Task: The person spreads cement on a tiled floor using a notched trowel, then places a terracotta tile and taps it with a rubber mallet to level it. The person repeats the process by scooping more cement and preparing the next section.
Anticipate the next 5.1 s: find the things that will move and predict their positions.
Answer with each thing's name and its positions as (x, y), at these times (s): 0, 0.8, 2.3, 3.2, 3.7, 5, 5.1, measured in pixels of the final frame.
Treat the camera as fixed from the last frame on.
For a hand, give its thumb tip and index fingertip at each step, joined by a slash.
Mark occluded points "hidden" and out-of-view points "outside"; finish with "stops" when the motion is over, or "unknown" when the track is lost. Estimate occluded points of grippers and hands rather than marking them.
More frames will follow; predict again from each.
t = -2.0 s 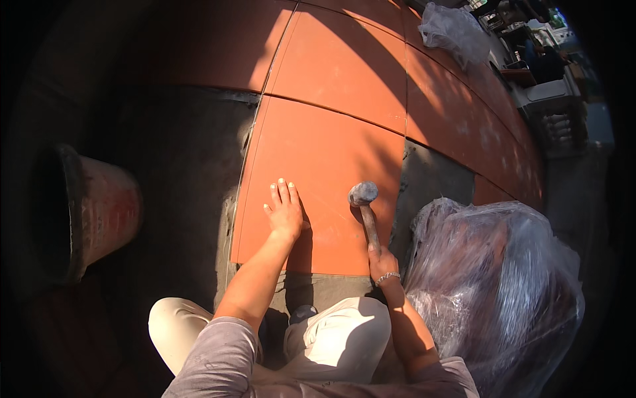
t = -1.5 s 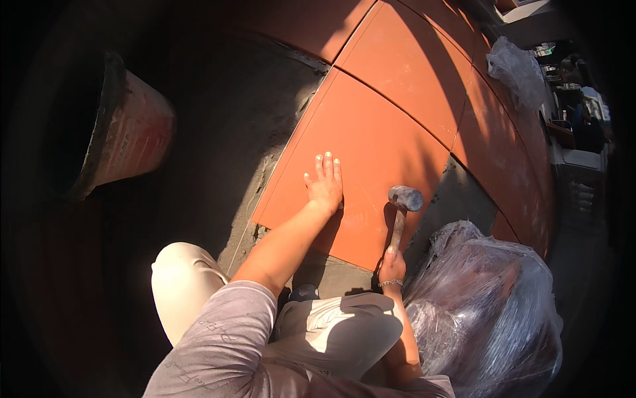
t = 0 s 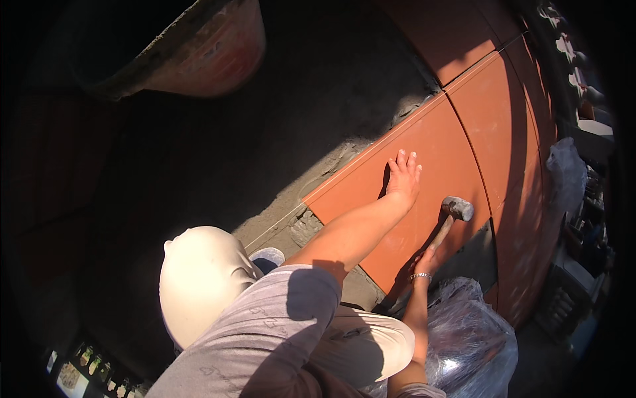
rubber mallet with wooden handle: (449, 221) (439, 232) (468, 232) (479, 229) (482, 228) (462, 238) (461, 236)
left hand: (408, 184)/(417, 163) (403, 185)/(414, 163) (405, 209)/(438, 192) (407, 208)/(434, 190) (407, 207)/(435, 188) (418, 216)/(443, 196) (420, 209)/(438, 193)
right hand: (445, 236)/(435, 237) (416, 258)/(405, 265) (440, 244)/(431, 249) (455, 240)/(444, 243) (453, 240)/(442, 243) (432, 250)/(425, 255) (433, 250)/(428, 256)

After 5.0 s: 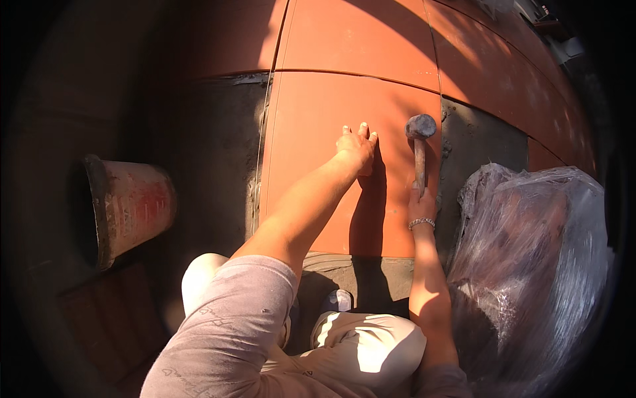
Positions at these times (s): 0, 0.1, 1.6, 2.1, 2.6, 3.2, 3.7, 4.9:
rubber mallet with wooden handle: (420, 146) (418, 146) (400, 160) stops
plastic cement bucket: (121, 209) (121, 209) (121, 209) (121, 209) (126, 215) (121, 219) (120, 208) (110, 275)
notched trowel: hidden hidden (264, 270) (124, 197) (131, 215) (177, 216) (268, 260) (151, 287)
left hand: (366, 171)/(373, 131) (362, 164)/(368, 134) (157, 382)/(154, 368) (87, 263)/(102, 265) (93, 249)/(105, 245) (91, 254)/(100, 248) (91, 251)/(98, 247) (88, 292)/(87, 268)
right hand: (412, 183)/(416, 191) (414, 181)/(421, 189) (286, 319)/(306, 317) (127, 226)/(154, 231) (133, 284)/(133, 264) (201, 208)/(199, 202) (253, 324)/(268, 318) (141, 279)/(146, 271)

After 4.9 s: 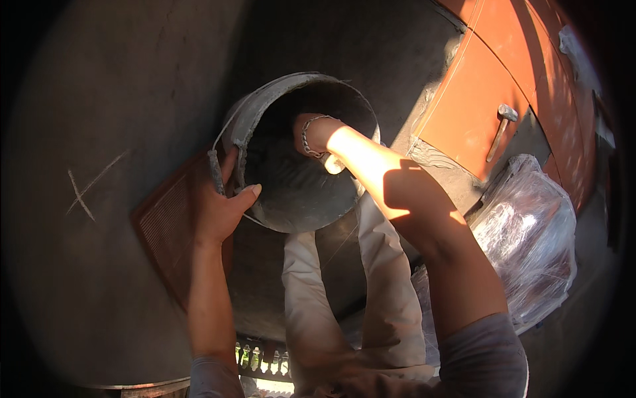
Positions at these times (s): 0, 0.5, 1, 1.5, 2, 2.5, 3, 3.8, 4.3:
plastic cement bucket: (298, 152) (294, 163) (289, 165) (293, 164) (291, 163) (299, 166) (311, 172) (313, 167) (319, 158)
notched trowel: (332, 162) (293, 165) (319, 161) (348, 156) (378, 152) hidden hidden (321, 192) (398, 70)
left hand: (251, 184)/(234, 145) (261, 199)/(246, 157) (272, 203)/(254, 162) (285, 210)/(270, 167) (293, 210)/(277, 168) (289, 205)/(270, 168) (283, 206)/(265, 166) (261, 188)/(244, 157) (256, 190)/(238, 157)
right hand: (316, 153)/(319, 143) (316, 204)/(302, 159) (311, 177)/(308, 137) (329, 173)/(330, 156) (367, 190)/(368, 167) (322, 173)/(322, 166) (313, 181)/(315, 176) (357, 229)/(362, 218) (409, 101)/(414, 96)

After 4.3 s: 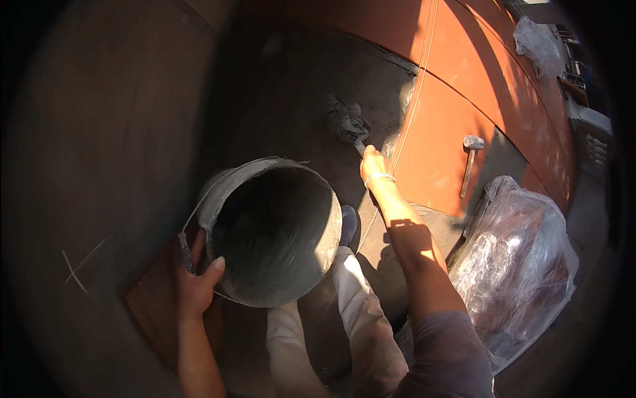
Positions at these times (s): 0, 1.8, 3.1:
plastic cement bucket: (268, 231) (249, 245) (263, 234)
notched trowel: (352, 129) (263, 266) (353, 196)
left hand: (218, 261)/(202, 231) (226, 282)/(208, 254) (220, 251)/(204, 226)
right hand: (366, 159)/(370, 153) (269, 284)/(272, 272) (364, 250)/(369, 237)

